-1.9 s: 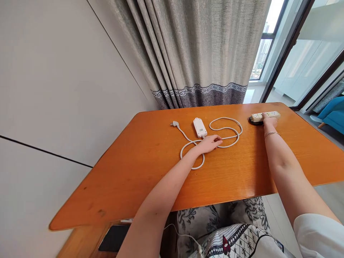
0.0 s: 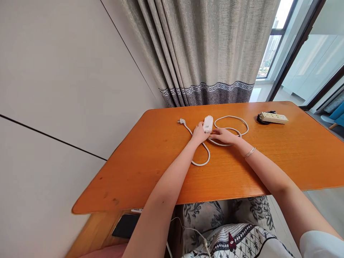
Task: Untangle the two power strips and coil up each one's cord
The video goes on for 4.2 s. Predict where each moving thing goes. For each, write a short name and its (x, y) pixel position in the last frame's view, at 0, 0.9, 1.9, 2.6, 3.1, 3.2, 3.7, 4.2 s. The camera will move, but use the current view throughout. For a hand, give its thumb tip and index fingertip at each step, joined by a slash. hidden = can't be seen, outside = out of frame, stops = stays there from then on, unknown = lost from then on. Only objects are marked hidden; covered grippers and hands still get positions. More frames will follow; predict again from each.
white power strip with white cord: (208, 124) (212, 127) (208, 104) (178, 100) (223, 125) (224, 130) (219, 142) (230, 150)
left hand: (209, 134)/(205, 123) (208, 106)/(215, 116) (163, 100)/(180, 94) (151, 97)/(170, 91) (205, 106)/(210, 118) (212, 116)/(214, 123) (208, 124)/(216, 129) (221, 126)/(216, 112)
right hand: (211, 136)/(210, 134) (209, 122)/(205, 120) (220, 137)/(223, 138) (234, 106)/(236, 114) (232, 103)/(229, 109) (234, 106)/(230, 113) (224, 121)/(217, 119) (214, 129)/(215, 115)

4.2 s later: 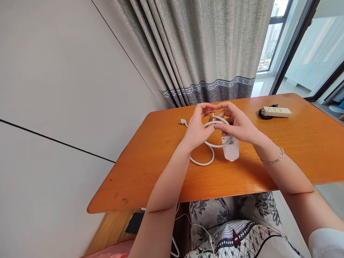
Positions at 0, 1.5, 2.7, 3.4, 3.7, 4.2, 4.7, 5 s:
white power strip with white cord: (231, 148) (231, 144) (222, 134) (239, 133) (239, 147) (233, 161) (229, 148) (226, 149)
left hand: (220, 123)/(214, 110) (220, 114)/(215, 121) (220, 119)/(214, 112) (232, 135)/(234, 132) (225, 126)/(216, 122) unknown
right hand: (212, 127)/(212, 113) (219, 109)/(230, 117) (256, 101)/(236, 104) (235, 97)/(233, 103) (220, 118)/(220, 128) (203, 150)/(214, 139) (223, 103)/(226, 111) (224, 103)/(224, 112)

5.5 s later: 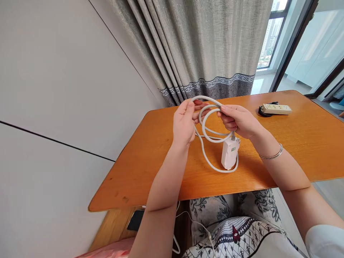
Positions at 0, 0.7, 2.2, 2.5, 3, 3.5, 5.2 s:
white power strip with white cord: (230, 153) (230, 144) (233, 148) (231, 147) (224, 149) (221, 152) (221, 144)
left hand: (195, 97)/(201, 103) (218, 113)/(212, 100) (193, 100)/(198, 98) (214, 112)/(211, 98) (205, 101)/(209, 110) (209, 104)/(207, 105) (211, 126)/(222, 126)
right hand: (216, 105)/(220, 117) (227, 90)/(229, 103) (217, 109)/(217, 117) (222, 99)/(223, 108) (218, 105)/(215, 105) (214, 104)/(219, 111) (250, 78)/(242, 100)

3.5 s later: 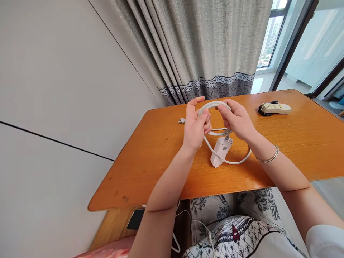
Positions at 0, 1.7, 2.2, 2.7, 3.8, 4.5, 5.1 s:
white power strip with white cord: (221, 151) (221, 144) (215, 179) (222, 174) (236, 151) (231, 144) (229, 146)
left hand: (209, 103)/(207, 104) (211, 125)/(222, 125) unknown
right hand: (214, 102)/(219, 110) (251, 76)/(242, 99) (205, 108)/(212, 127) (201, 126)/(209, 132) (222, 111)/(226, 110) (221, 104)/(225, 89) (218, 106)/(215, 114)

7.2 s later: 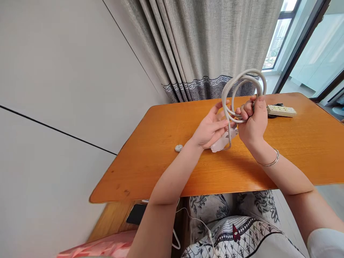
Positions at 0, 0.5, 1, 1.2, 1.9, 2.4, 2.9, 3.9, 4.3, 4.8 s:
white power strip with white cord: (224, 140) (221, 144) (216, 149) (213, 151) (217, 154) (216, 147) (203, 143) (208, 153) stops
left hand: (230, 120)/(226, 101) (218, 128)/(214, 112) (210, 109)/(209, 106) (197, 95)/(205, 107) (202, 94)/(209, 113) (180, 90)/(191, 107) (142, 89)/(155, 103) (228, 106)/(217, 120) (228, 106)/(225, 124) (217, 104)/(215, 117)
right hand: (265, 92)/(248, 101) (250, 97)/(235, 108) (235, 103)/(225, 111) (230, 104)/(221, 113) (228, 105)/(228, 92) (217, 120)/(218, 120) (220, 138)/(229, 138) (222, 112)/(217, 104) (221, 123)/(229, 127) (221, 119)/(217, 105)

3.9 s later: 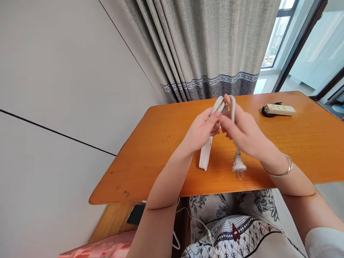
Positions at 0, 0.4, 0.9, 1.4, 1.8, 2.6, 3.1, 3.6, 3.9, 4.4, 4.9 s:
white power strip with white cord: (206, 153) (207, 154) (206, 153) (208, 152) (209, 151) (210, 144) (218, 137) (208, 144) (217, 106) (217, 115) (230, 113)
left hand: (225, 105)/(215, 120) (225, 106)/(223, 123) (214, 104)/(213, 117) (209, 95)/(208, 113) (183, 85)/(193, 106) (167, 79)/(179, 104) (168, 85)/(176, 103) (182, 87)/(183, 104) (197, 95)/(199, 109) (210, 106)/(220, 108) (219, 123)/(219, 123)
right hand: (219, 112)/(215, 104) (218, 123)/(227, 127) (218, 119)/(215, 104) (210, 133)/(222, 87) (203, 128)/(214, 111) (212, 126)/(214, 123) (210, 131)/(205, 119) (208, 144)/(203, 126) (214, 129)/(217, 117) (216, 116)/(212, 114) (229, 110)/(228, 117)

